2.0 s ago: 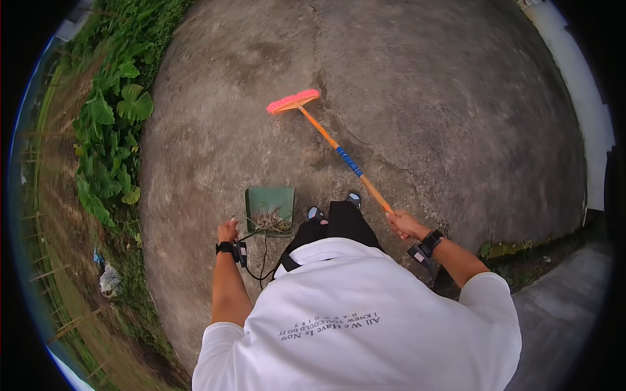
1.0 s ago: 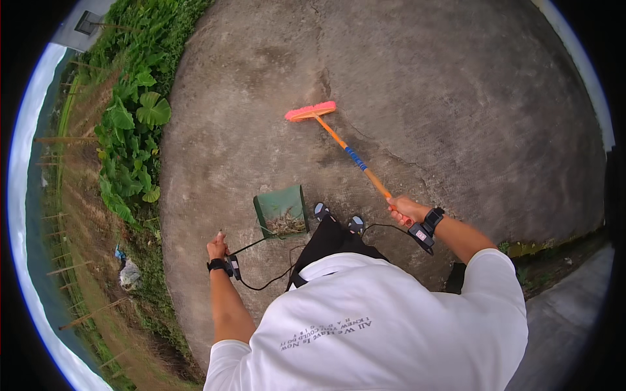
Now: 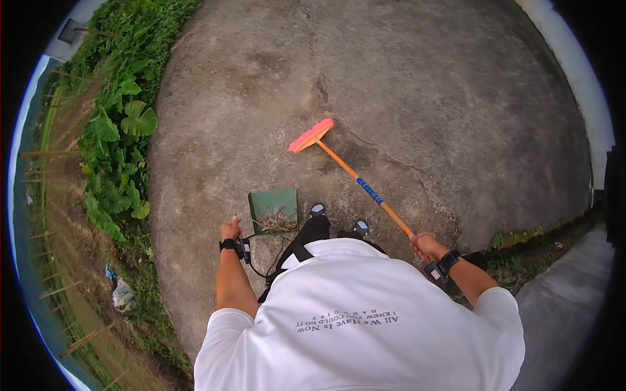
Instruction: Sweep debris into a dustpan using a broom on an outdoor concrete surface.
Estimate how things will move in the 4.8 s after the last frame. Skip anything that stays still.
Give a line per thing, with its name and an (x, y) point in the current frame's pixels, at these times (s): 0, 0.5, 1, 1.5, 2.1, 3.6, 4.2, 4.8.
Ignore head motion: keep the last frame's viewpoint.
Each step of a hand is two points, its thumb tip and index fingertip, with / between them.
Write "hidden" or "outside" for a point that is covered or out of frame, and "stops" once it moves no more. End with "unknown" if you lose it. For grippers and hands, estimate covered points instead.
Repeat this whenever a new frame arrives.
orange broom with pink bristles: (352, 174) (339, 150) (361, 222) (441, 279) (392, 275) (404, 265) (424, 279) (375, 256)
green long-handled dustpan: (273, 211) (275, 198) (280, 193) (295, 188) (308, 188) (290, 196) (291, 196) (277, 197)
left hand: (236, 215)/(240, 218) (237, 196)/(240, 201) (244, 177)/(246, 183) (250, 159)/(251, 164) (260, 152)/(260, 156) (234, 165)/(235, 168) (243, 164)/(243, 168) (238, 161)/(239, 165)
right hand: (412, 234)/(415, 244) (378, 211)/(381, 225) (361, 317)/(355, 327) (395, 312)/(388, 315) (337, 338)/(333, 341) (354, 327)/(352, 330) (373, 305)/(370, 309) (322, 321)/(317, 325)

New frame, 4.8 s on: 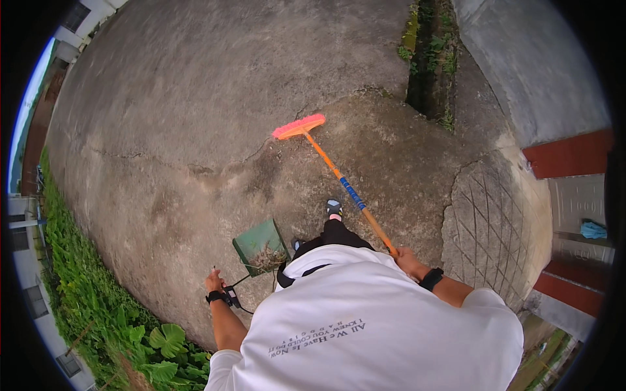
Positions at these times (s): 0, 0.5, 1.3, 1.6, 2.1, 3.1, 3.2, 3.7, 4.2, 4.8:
orange broom with pink bristles: (338, 175) (363, 146) (335, 172) (324, 198) (325, 186) (283, 197) (282, 194) (338, 166) (274, 206) (290, 192)
green long-handled dustpan: (261, 247) (259, 243) (259, 250) (254, 255) (252, 241) (241, 214) (242, 213) (244, 212) (238, 212) (235, 212)
left hand: (214, 266)/(220, 267) (211, 274)/(217, 276) (216, 270)/(222, 272) (219, 265)/(224, 267) (215, 254)/(220, 257) (217, 215)/(222, 220) (219, 213)/(223, 218) (224, 214)/(226, 218) (224, 208)/(224, 212) (224, 210)/(224, 212)
right hand: (390, 252)/(394, 259) (393, 215)/(394, 216) (372, 234)/(375, 235) (381, 272)/(382, 277) (368, 259)/(369, 260) (317, 288)/(324, 294) (315, 292)/(321, 299) (343, 246)/(345, 251) (308, 304)/(309, 306) (332, 279)/(334, 279)

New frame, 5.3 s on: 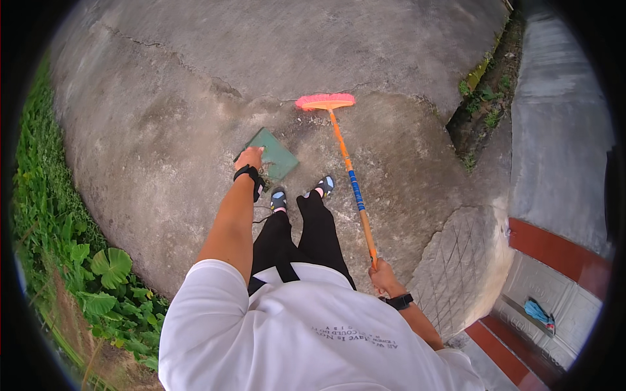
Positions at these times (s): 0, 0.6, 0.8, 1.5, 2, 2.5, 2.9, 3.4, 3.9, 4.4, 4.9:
orange broom with pink bristles: (349, 166) (351, 189) (368, 183) (297, 214) (345, 177) (303, 212) (316, 163) (328, 198) (320, 202) (321, 225) (347, 207)
green long-handled dustpan: (271, 156) (271, 161) (270, 162) (274, 166) (269, 161) (270, 163) (268, 159) (267, 160) (267, 163) (269, 166) (258, 174)
left hand: (261, 146)/(256, 148) (262, 144)/(258, 149) (259, 148)/(255, 150) (261, 147)/(259, 145) (260, 148)/(259, 148) (261, 148)/(259, 147) (261, 148)/(259, 145) (262, 147)/(259, 146) (260, 147)/(259, 147) (260, 151)/(262, 145) (231, 178)/(231, 171)
right hand: (372, 269)/(375, 270) (369, 295)/(371, 297) (367, 278)/(368, 279) (357, 336)/(358, 339) (361, 278)/(362, 279) (352, 318)/(352, 320) (359, 261)/(363, 262) (365, 304)/(367, 304) (354, 302)/(357, 300) (350, 328)/(355, 329) (355, 307)/(356, 307)

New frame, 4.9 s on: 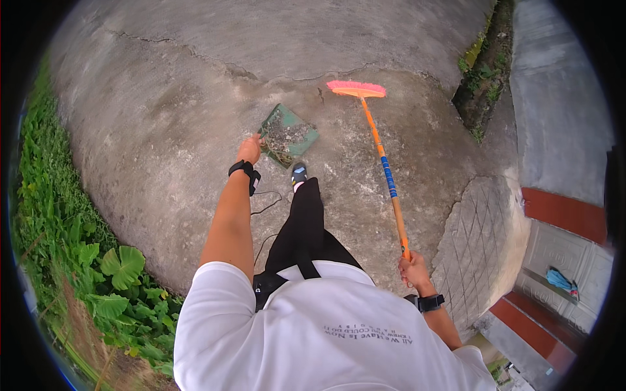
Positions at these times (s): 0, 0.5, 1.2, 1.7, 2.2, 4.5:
orange broom with pink bristles: (381, 152) (363, 177) (360, 181) (357, 158) (336, 154) (352, 178)
green long-handled dustpan: (287, 135) (271, 144) (272, 144) (274, 155) (264, 189) (290, 168)
left hand: (259, 139)/(259, 134) (224, 194)/(227, 190) (234, 187)/(233, 187) (259, 152)/(254, 152) (247, 175)/(239, 180) (282, 153)/(277, 156)
right hand: (401, 258)/(402, 259) (383, 267)/(384, 269) (369, 268)/(370, 271) (372, 250)/(373, 258) (381, 227)/(380, 220) (380, 270)/(384, 256)

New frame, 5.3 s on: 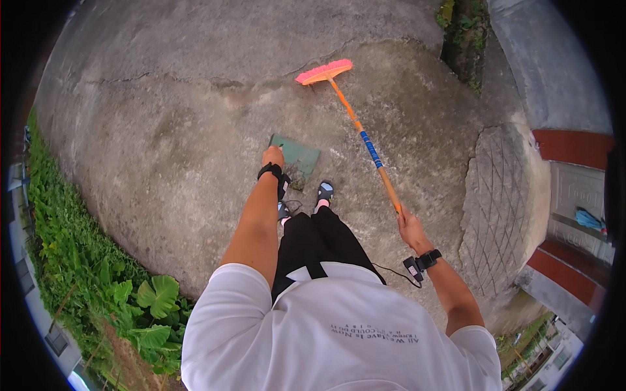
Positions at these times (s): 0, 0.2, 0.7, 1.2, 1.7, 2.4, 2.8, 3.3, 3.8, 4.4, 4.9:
orange broom with pink bristles: (360, 129) (363, 137) (350, 204) (360, 178) (357, 186) (355, 221) (339, 188) (350, 250) (341, 182) (355, 259) (358, 262)
green long-handled dustpan: (295, 160) (295, 161) (296, 162) (293, 168) (294, 173) (292, 190) (289, 201) (291, 208) (290, 211) stops
left hand: (279, 146)/(276, 148) (280, 147)/(276, 149) (280, 148)/(276, 151) (281, 156)/(279, 160) (282, 162)/(279, 165) (279, 179)/(276, 183) (276, 188)/(273, 192) (277, 195)/(274, 196) (279, 200)/(277, 204) stops
right hand: (399, 214)/(402, 202) (401, 220)/(404, 208) (416, 296)/(416, 283) (413, 265)/(414, 250) (430, 269)/(429, 255) (433, 291)/(431, 281) (403, 262)/(402, 249) (420, 315)/(421, 303) (395, 254)/(395, 241) (408, 341)/(410, 329) (407, 338)/(410, 324)

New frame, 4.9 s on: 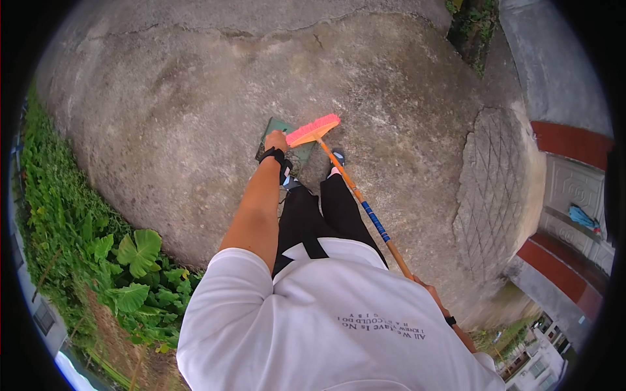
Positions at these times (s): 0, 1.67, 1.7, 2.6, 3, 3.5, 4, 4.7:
orange broom with pink bristles: (360, 197) (368, 202) (369, 207) (343, 230) (338, 204) (317, 229) (323, 150) (262, 72)
green long-handled dustpan: (292, 149) (302, 185) (301, 186) (299, 195) (295, 200) (283, 208) (264, 225) (229, 248)
left hand: (284, 131)/(281, 135) (286, 173)/(285, 176) (285, 174)/(284, 176) (280, 187)/(278, 190) (279, 194)/(276, 197) (270, 209)/(268, 211) (239, 235)/(245, 240) (212, 286)/(220, 286)
right hand: (412, 289)/(415, 274) (441, 259)/(439, 246) (444, 266)/(442, 254) (429, 283)/(423, 275) (425, 265)/(417, 252) (429, 263)/(424, 259) (389, 158)/(384, 161) (222, 84)/(217, 85)

